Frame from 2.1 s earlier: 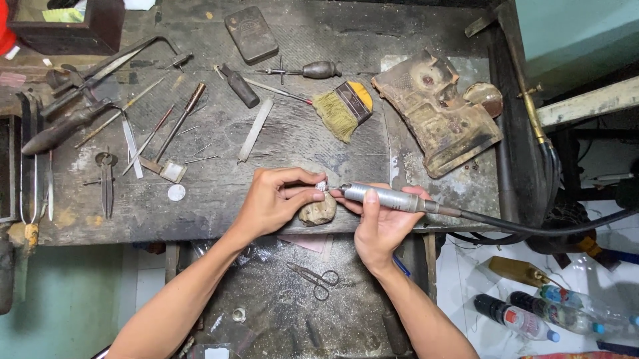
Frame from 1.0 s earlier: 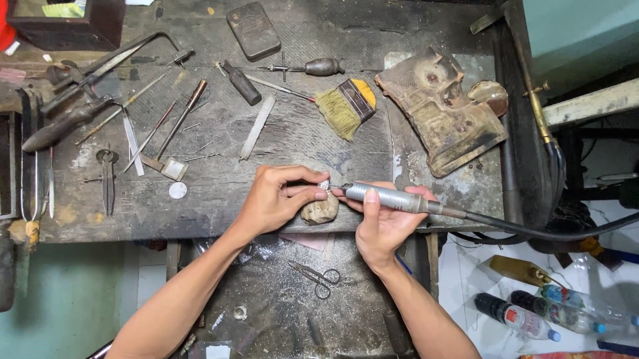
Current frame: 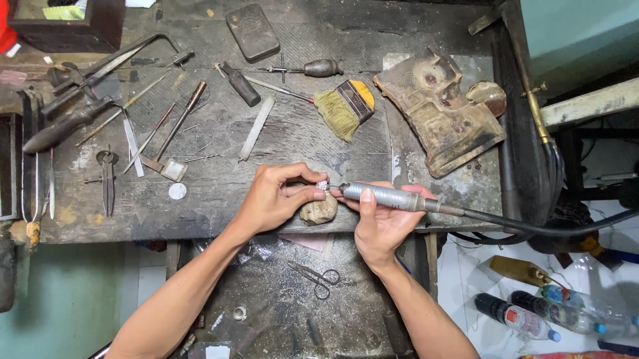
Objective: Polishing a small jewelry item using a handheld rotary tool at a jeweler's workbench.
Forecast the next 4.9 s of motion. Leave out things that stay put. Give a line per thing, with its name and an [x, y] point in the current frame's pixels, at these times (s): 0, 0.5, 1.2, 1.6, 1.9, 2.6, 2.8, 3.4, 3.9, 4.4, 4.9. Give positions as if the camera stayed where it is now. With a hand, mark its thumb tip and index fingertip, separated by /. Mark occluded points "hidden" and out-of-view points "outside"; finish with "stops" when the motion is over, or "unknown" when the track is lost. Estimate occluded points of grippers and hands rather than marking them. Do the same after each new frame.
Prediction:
right hand: [361, 192]/[400, 186] [364, 191]/[400, 185] [365, 186]/[402, 180] [365, 187]/[400, 181] [364, 186]/[399, 179] [379, 188]/[408, 181] [375, 192]/[406, 186] [367, 193]/[398, 188] stops

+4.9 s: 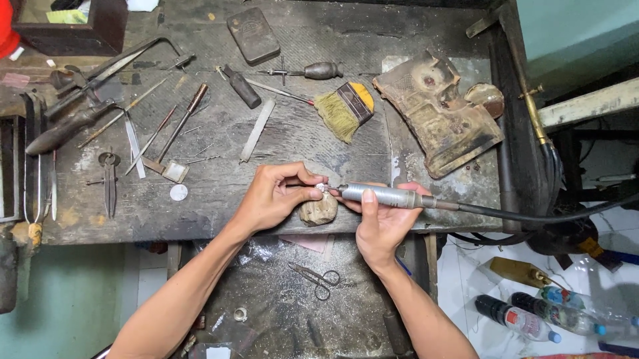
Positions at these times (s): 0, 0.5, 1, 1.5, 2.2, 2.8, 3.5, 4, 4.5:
silver rotary tool handpiece: [384, 196] [384, 197] [384, 197] [384, 196] [384, 197] [383, 195] [387, 195] [393, 192] [463, 131]
left hand: [323, 195]/[316, 188] [323, 194]/[316, 188] [322, 194]/[317, 188] [322, 194]/[315, 188] [321, 194]/[315, 189] [321, 195]/[314, 189] [321, 195]/[316, 185] [318, 190]/[321, 169] [315, 191]/[317, 169]
right hand: [366, 192]/[398, 186] [368, 193]/[397, 187] [368, 193]/[399, 185] [367, 192]/[399, 185] [368, 192]/[398, 184] [369, 189]/[398, 181] [372, 191]/[400, 183] [385, 189]/[410, 180] [473, 134]/[463, 133]

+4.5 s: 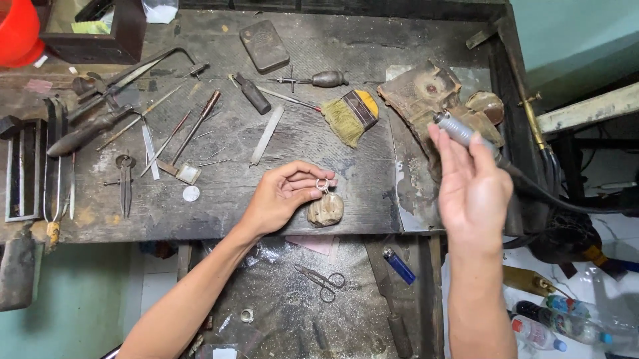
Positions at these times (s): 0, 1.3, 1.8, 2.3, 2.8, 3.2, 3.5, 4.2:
silver rotary tool handpiece: [465, 136] [390, 187] [388, 187] [388, 186] [389, 187] [389, 189] [389, 187] [394, 187]
right hand: [474, 138]/[465, 138] [376, 181]/[405, 177] [375, 182]/[402, 178] [373, 182]/[401, 179] [372, 181]/[402, 178] [373, 183]/[402, 181] [372, 182]/[401, 180] [379, 181]/[409, 180]

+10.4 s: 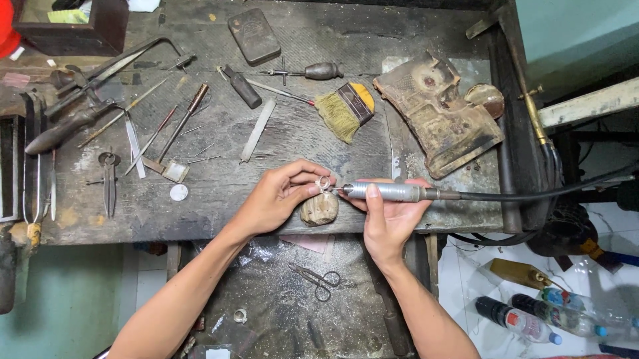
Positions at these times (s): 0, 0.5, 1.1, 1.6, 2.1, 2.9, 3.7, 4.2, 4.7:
left hand: [316, 188]/[328, 172] [324, 192]/[331, 173] [325, 193]/[329, 174] [324, 191]/[326, 174] [324, 190]/[329, 177] [325, 196]/[329, 187] stops

